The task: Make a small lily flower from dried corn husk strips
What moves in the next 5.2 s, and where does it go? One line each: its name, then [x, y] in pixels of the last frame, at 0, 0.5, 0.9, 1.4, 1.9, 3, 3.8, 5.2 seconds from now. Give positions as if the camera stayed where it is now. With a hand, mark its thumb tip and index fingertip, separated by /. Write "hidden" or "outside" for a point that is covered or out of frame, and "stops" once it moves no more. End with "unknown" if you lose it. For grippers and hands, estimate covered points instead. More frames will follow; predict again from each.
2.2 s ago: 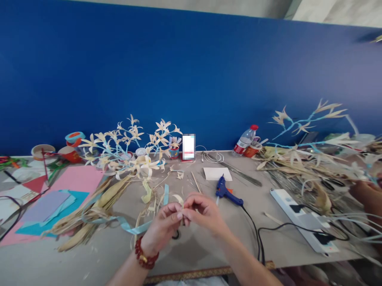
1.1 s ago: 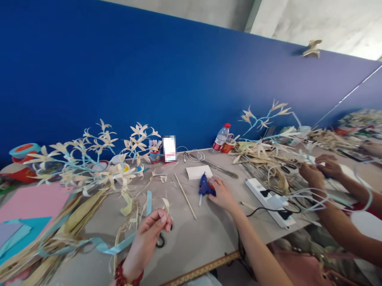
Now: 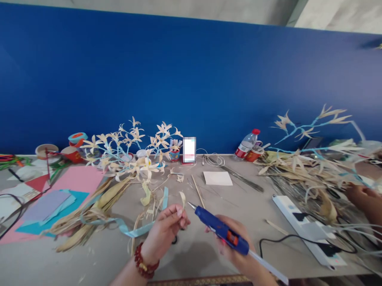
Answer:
small corn husk flower on a stem: [183, 200] [183, 200] [183, 200] [183, 200] [182, 200] [165, 203] [172, 206] [185, 205]
blue hot glue gun: [221, 229] [215, 228] [215, 229] [215, 229] [214, 230] [221, 191] [223, 194] [223, 194]
curled corn husk petal: hidden hidden hidden hidden hidden hidden [180, 175] [189, 205]
left hand: [183, 210]/[182, 220] [182, 210]/[182, 220] [182, 210]/[183, 220] [182, 211]/[182, 221] [181, 210]/[181, 220] [167, 214]/[165, 222] [172, 216]/[170, 227] [186, 217]/[185, 223]
right hand: [214, 237]/[210, 227] [210, 238]/[210, 236] [209, 236]/[210, 235] [211, 233]/[213, 240] [210, 234]/[211, 239] [222, 193]/[223, 188] [182, 174]/[182, 174] [195, 205]/[192, 207]

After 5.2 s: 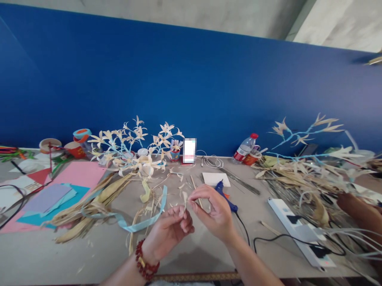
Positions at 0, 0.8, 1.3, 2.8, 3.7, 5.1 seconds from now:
blue hot glue gun: [222, 191] [222, 191] [222, 191] [222, 191] [222, 191] [220, 221]
curled corn husk petal: [189, 199] [186, 200] [185, 199] [187, 204] [186, 191] [188, 193]
right hand: [194, 200]/[192, 201] [190, 201]/[186, 203] [189, 201]/[183, 196] [187, 215]/[187, 212] [196, 205]/[193, 200] [216, 223]/[211, 222]

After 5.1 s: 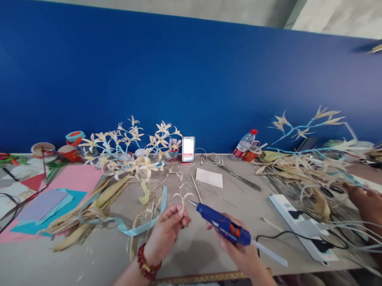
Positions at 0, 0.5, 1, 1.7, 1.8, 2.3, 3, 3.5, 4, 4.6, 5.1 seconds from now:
small corn husk flower on a stem: [183, 199] [182, 200] [181, 200] [180, 199] [180, 199] [180, 199] [177, 199] [161, 199] [161, 202] [164, 198] [177, 198]
blue hot glue gun: [223, 224] [212, 226] [211, 226] [209, 227] [209, 227] [210, 227] [219, 212] [219, 194] stops
curled corn husk petal: [181, 186] [181, 186] [181, 186] [181, 186] [181, 186] [181, 186] [181, 186] [181, 186] [181, 187] [180, 189] [184, 199]
left hand: [184, 209]/[184, 218] [182, 210]/[182, 219] [182, 209]/[183, 219] [182, 209]/[182, 218] [182, 209]/[182, 217] [182, 210]/[182, 218] [178, 209]/[178, 219] [165, 209]/[163, 217] [164, 213]/[164, 222] [167, 209]/[166, 216] [179, 210]/[179, 216]
right hand: [218, 225]/[213, 224] [215, 232]/[211, 230] [214, 232]/[211, 227] [213, 232]/[211, 235] [213, 232]/[212, 236] [212, 232]/[210, 235] [217, 220]/[215, 214] [227, 202]/[225, 193] [183, 184]/[185, 184] [182, 184]/[183, 185] [194, 199]/[190, 199]

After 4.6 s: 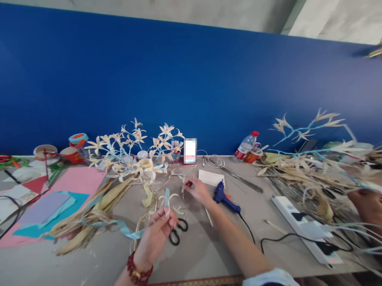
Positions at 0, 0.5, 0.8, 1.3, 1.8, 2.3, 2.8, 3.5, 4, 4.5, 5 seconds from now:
small corn husk flower on a stem: [168, 200] [181, 200] [182, 202] [183, 203] [183, 203] [186, 207] [187, 208] [186, 207] [191, 219] stops
curled corn husk petal: [183, 191] [191, 201] [188, 201] [187, 203] [189, 199] [191, 207] [193, 206] [192, 203] hidden hidden hidden
left hand: [171, 211]/[171, 218] [183, 212]/[183, 218] [185, 215]/[185, 222] [186, 216]/[186, 223] [185, 215]/[185, 224] [189, 220]/[189, 227] [189, 219]/[188, 227] [188, 219]/[188, 227] [186, 222]/[189, 231] [186, 226]/[190, 233] [185, 225]/[189, 229]
right hand: [184, 186]/[185, 187] [198, 201]/[195, 201] [196, 202]/[191, 202] [192, 202]/[188, 204] [196, 203]/[195, 198] [196, 211]/[192, 206] [199, 208]/[193, 209] [201, 208]/[198, 207] [197, 221]/[196, 224] [197, 225]/[195, 227] [198, 227]/[195, 225]

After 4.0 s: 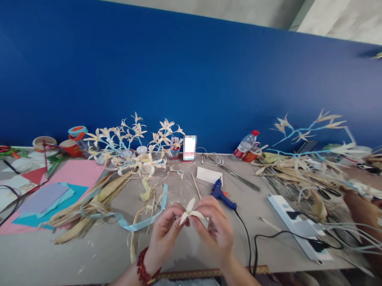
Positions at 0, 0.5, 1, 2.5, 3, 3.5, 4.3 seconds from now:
small corn husk flower on a stem: [188, 213] [190, 217] [190, 215] [180, 195] stops
blue hot glue gun: [221, 194] [221, 194] [221, 194] [232, 187] [239, 204] [223, 236] [211, 226]
left hand: [183, 216]/[186, 224] [183, 220]/[187, 227] [183, 219]/[186, 223] [178, 206]/[178, 210] [179, 204]/[178, 207] [178, 204]/[176, 206] [179, 203]/[179, 208]
right hand: [194, 216]/[193, 218] [194, 219]/[192, 221] [195, 221]/[192, 219] [231, 188]/[229, 190] [227, 209]/[224, 207] [211, 237]/[208, 233] [204, 229]/[204, 226]

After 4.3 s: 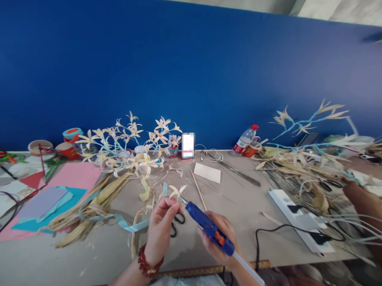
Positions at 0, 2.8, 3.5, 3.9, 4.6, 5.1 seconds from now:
small corn husk flower on a stem: [178, 193] [177, 193] [163, 194] [157, 195] [164, 196] [167, 189]
blue hot glue gun: [209, 227] hidden [220, 186] stops
curled corn husk petal: hidden hidden hidden hidden [183, 176] [183, 192]
left hand: [177, 203]/[177, 208] [176, 203]/[177, 209] [163, 206]/[165, 210] [158, 207]/[159, 210] [163, 207]/[165, 212] [169, 200]/[170, 204]

